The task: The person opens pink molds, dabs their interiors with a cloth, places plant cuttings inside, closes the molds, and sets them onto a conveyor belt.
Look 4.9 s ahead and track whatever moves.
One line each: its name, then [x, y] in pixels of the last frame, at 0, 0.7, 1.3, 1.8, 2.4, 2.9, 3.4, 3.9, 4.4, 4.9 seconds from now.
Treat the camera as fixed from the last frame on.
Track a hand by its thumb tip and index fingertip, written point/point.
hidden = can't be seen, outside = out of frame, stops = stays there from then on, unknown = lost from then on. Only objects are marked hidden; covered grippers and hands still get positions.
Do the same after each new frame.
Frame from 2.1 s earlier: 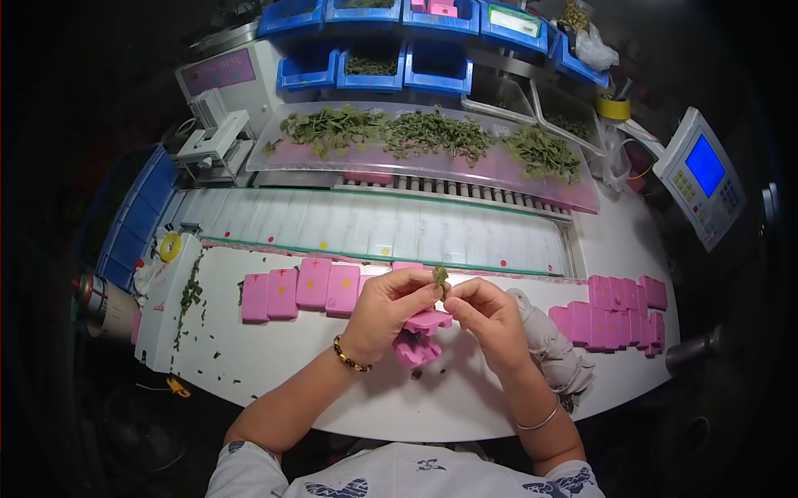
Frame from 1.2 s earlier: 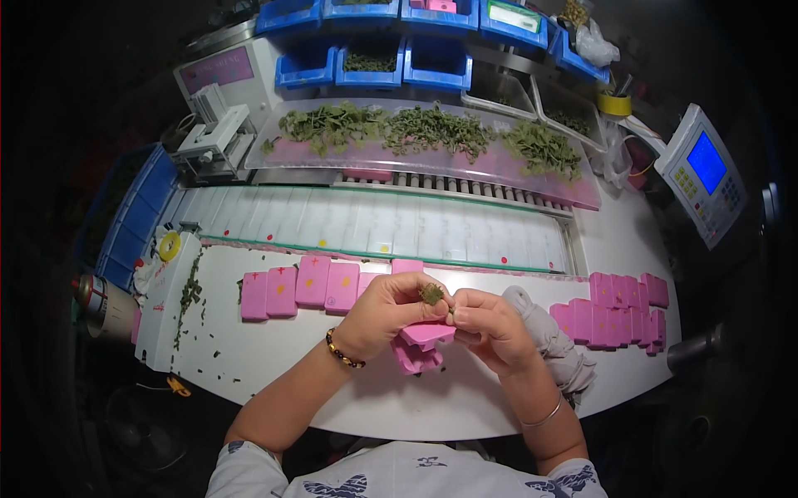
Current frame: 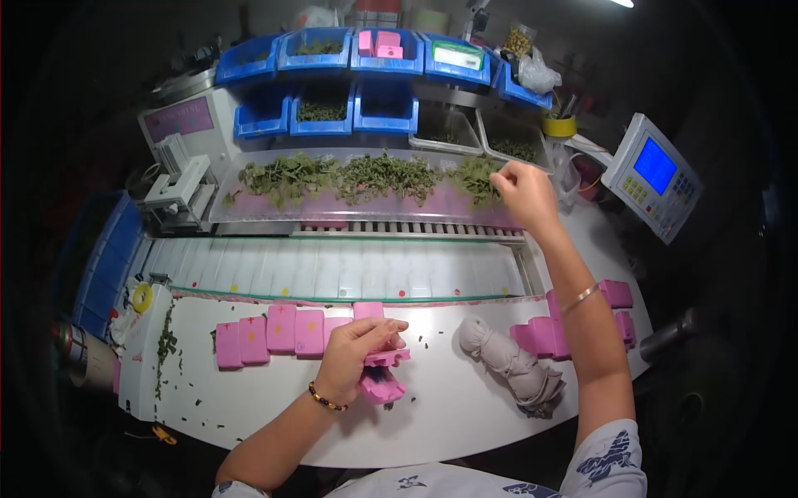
pink rubber mold: [383, 373] [401, 364] [405, 383] [366, 376] [370, 391] [359, 382] [341, 378] [372, 368] [390, 365] [359, 339]
gray cloth pouch: [509, 365] [509, 365] [509, 365] [502, 369] [487, 366] [455, 377] [481, 367] [503, 373] stops
left hand: [390, 324]/[402, 327] [388, 310]/[409, 319] [367, 332]/[420, 352] [326, 325]/[383, 337] [341, 338]/[391, 345] [332, 335]/[372, 332] [312, 340]/[339, 330] [347, 337]/[385, 352] [377, 358]/[377, 337] [378, 362]/[360, 328]
right hand: [495, 178]/[500, 182] [430, 398]/[418, 365] [412, 427]/[394, 408] [471, 397]/[463, 348] [475, 380]/[473, 332] [459, 393]/[436, 358] [484, 372]/[458, 342] [432, 376]/[428, 328] [407, 369]/[412, 344] [393, 335]/[397, 311]

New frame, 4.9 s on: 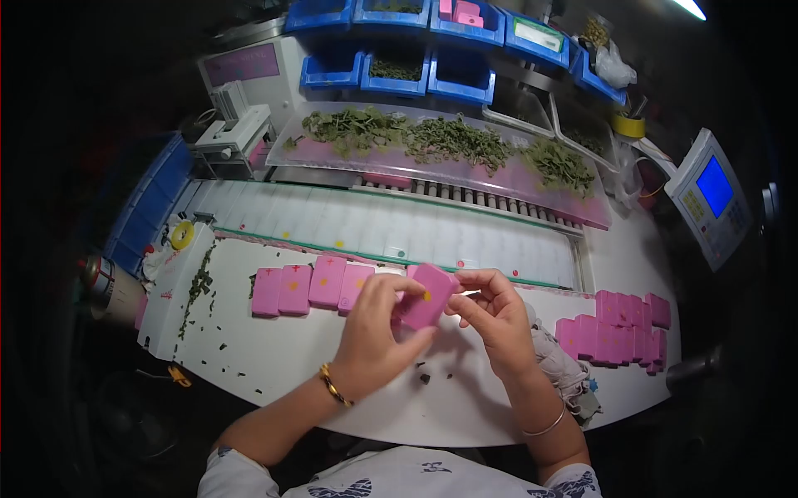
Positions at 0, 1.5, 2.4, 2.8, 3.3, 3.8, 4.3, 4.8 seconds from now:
pink rubber mold: [425, 296] [253, 186] stops
pink rubber mold: [413, 271] [478, 284] [457, 287] [435, 293] [433, 330] [417, 324] [424, 349] [425, 346]
small green stemmed piece: hidden hidden [447, 290] [426, 281] [446, 285] [467, 288] [454, 291] [451, 305]
left hand: [426, 330]/[416, 290] [461, 286]/[461, 264] [455, 319]/[454, 259] [414, 251]/[435, 250] [435, 273]/[438, 302] [405, 250]/[436, 281] [450, 305]/[457, 310] [442, 317]/[447, 314]
right hand: [448, 303]/[455, 279] [467, 321]/[493, 250] [478, 307]/[483, 259] [441, 345]/[454, 306] [448, 321]/[451, 303] [480, 304]/[492, 301] [457, 319]/[472, 320] [454, 322]/[467, 319]

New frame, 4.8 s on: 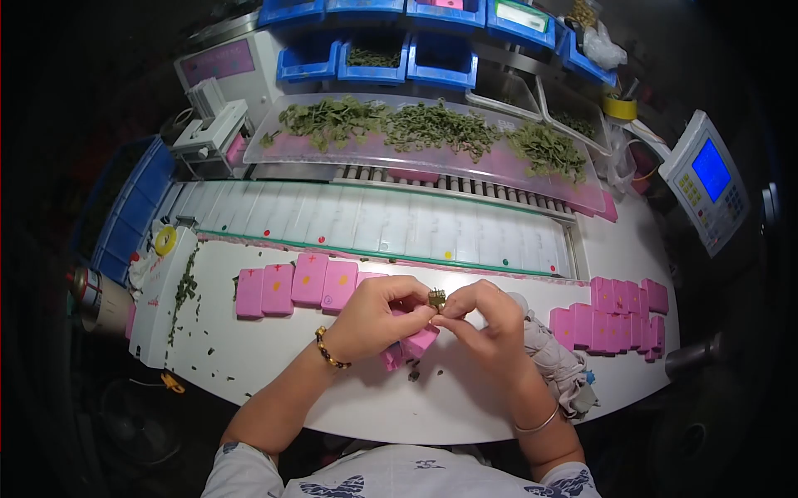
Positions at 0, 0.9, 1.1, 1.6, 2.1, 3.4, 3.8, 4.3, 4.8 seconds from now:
pink rubber mold: [410, 345] [412, 346] [424, 365] [423, 362] [408, 340] [430, 350] [320, 271] [417, 340] [414, 300]
gray cloth pouch: [552, 359] [552, 359] [552, 359] [552, 359] [552, 359] [484, 383] [555, 345] [554, 363] [554, 363]
small green stemmed piece: [436, 300] [429, 284] [450, 311] hidden hidden hidden hidden hidden hidden
left hand: [428, 313]/[432, 310] [431, 302]/[434, 298] [445, 330]/[443, 330] [446, 322]/[448, 315] [420, 282]/[429, 290] [393, 286]/[420, 265] [305, 221]/[340, 231] [413, 311]/[409, 304] [405, 307]/[396, 278]
right hand: [441, 318]/[453, 315] [469, 288]/[461, 293] [457, 317]/[456, 304] [543, 124]/[548, 132] [573, 156]/[573, 145] [469, 402]/[439, 371] [537, 354]/[522, 316] [428, 350]/[439, 310] [447, 294]/[453, 273]

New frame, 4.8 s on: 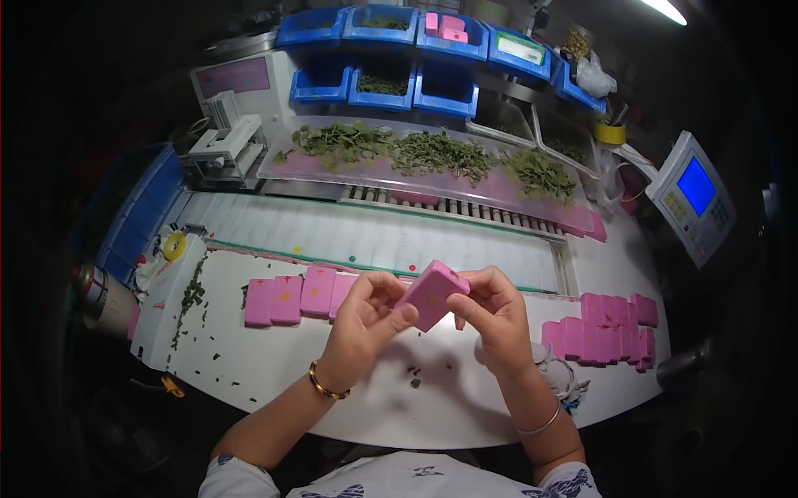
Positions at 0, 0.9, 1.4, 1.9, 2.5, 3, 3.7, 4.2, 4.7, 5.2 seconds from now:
pink rubber mold: [431, 295] [325, 215] [227, 202] stops
pink rubber mold: [380, 305] [377, 315] [445, 293] [436, 300] [414, 295] [415, 331] [398, 315] [425, 338] [431, 335] [436, 344]
small green stemmed piece: hidden hidden hidden hidden [406, 281] [420, 287] [440, 294] [429, 288] [440, 300] [443, 309]
left hand: [414, 312]/[405, 288] [333, 230]/[315, 217] [448, 307]/[458, 277] [442, 337]/[454, 268] [398, 254]/[409, 250] [417, 277]/[418, 296] [387, 254]/[406, 269] [434, 300]/[439, 292] [438, 307]/[438, 303] [444, 314]/[447, 309]
right hand: [450, 302]/[455, 284] [377, 343]/[377, 282] [433, 326]/[463, 256] [440, 314]/[450, 282] [417, 343]/[418, 327] [434, 320]/[434, 297] [460, 305]/[472, 301] [454, 309]/[455, 301] [454, 313]/[460, 307] [460, 311]/[448, 317]

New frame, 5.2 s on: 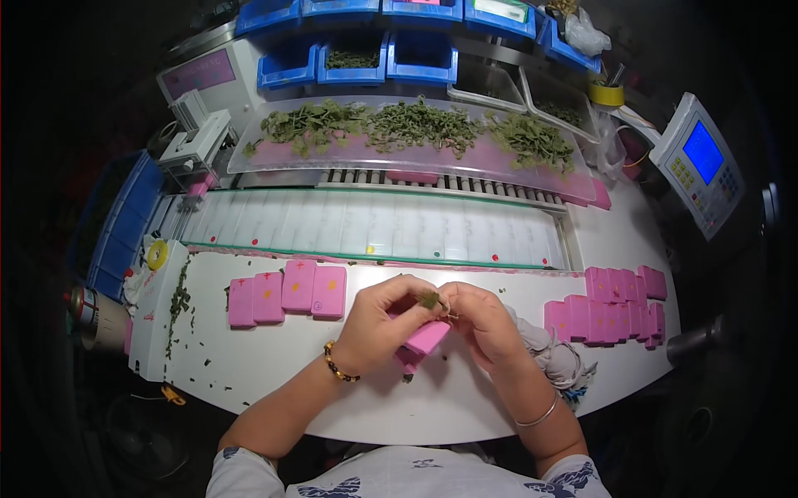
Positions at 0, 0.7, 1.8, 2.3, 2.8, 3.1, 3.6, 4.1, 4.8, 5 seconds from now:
pink rubber mold: [421, 341] [408, 342] [386, 298] [452, 368] [388, 391] [353, 287] [428, 345] [362, 286] [281, 207] [248, 206]
pink rubber mold: [328, 291] [328, 291] [328, 291] [328, 291] [328, 291] [328, 291] [328, 291] [328, 291] [379, 283] [434, 263]
gray cloth pouch: [550, 356] [550, 356] [528, 350] [513, 366] [469, 382] [545, 342] [562, 344] stops
small green stemmed piece: [429, 300] [426, 279] hidden hidden hidden hidden hidden hidden hidden hidden
left hand: [430, 305]/[434, 300] [422, 296]/[427, 283] [370, 243]/[398, 255] [422, 281]/[455, 280] [417, 294]/[424, 269] [336, 230]/[377, 250] [427, 326]/[416, 300] [394, 302]/[372, 271] [348, 213]/[335, 203] [413, 258]/[436, 260]
right hand: [449, 300]/[436, 308] [448, 293]/[454, 293] [515, 349]/[507, 300] [492, 370]/[459, 331] [481, 384]/[452, 350] [537, 333]/[523, 296] [433, 336]/[441, 311] [391, 298]/[401, 269] [378, 314]/[386, 245] [424, 302]/[452, 227]

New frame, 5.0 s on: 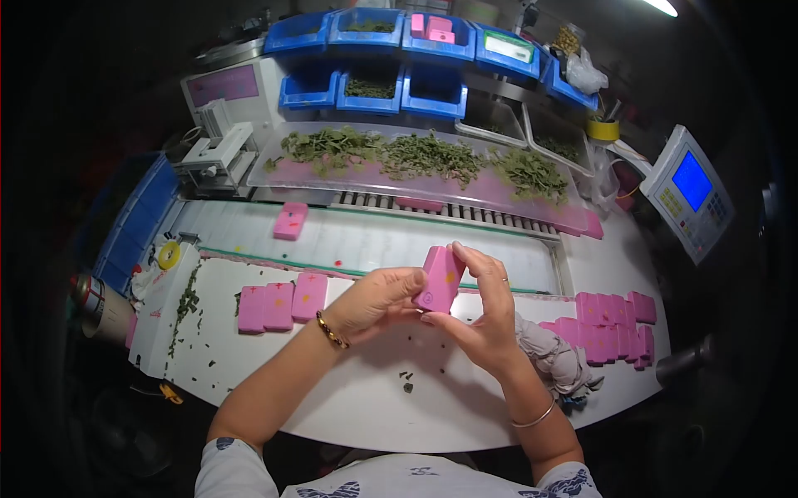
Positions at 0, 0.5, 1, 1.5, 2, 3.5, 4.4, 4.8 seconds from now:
pink rubber mold: [439, 280] [441, 294] [437, 283] [408, 319] [389, 300] [421, 347] [416, 347] [415, 343]
left hand: [421, 275]/[439, 279] [442, 334]/[451, 271] [433, 281]/[426, 252] [410, 270]/[408, 293] [376, 251]/[391, 271] [436, 308]/[438, 299] [432, 301]/[439, 299] [428, 298]/[432, 293]
right hand: [428, 315]/[457, 248] [438, 316]/[454, 285] [464, 297]/[464, 265] [432, 316]/[433, 292] [459, 303]/[466, 305] [446, 314]/[448, 315] [454, 310]/[447, 311] [450, 309]/[457, 303]

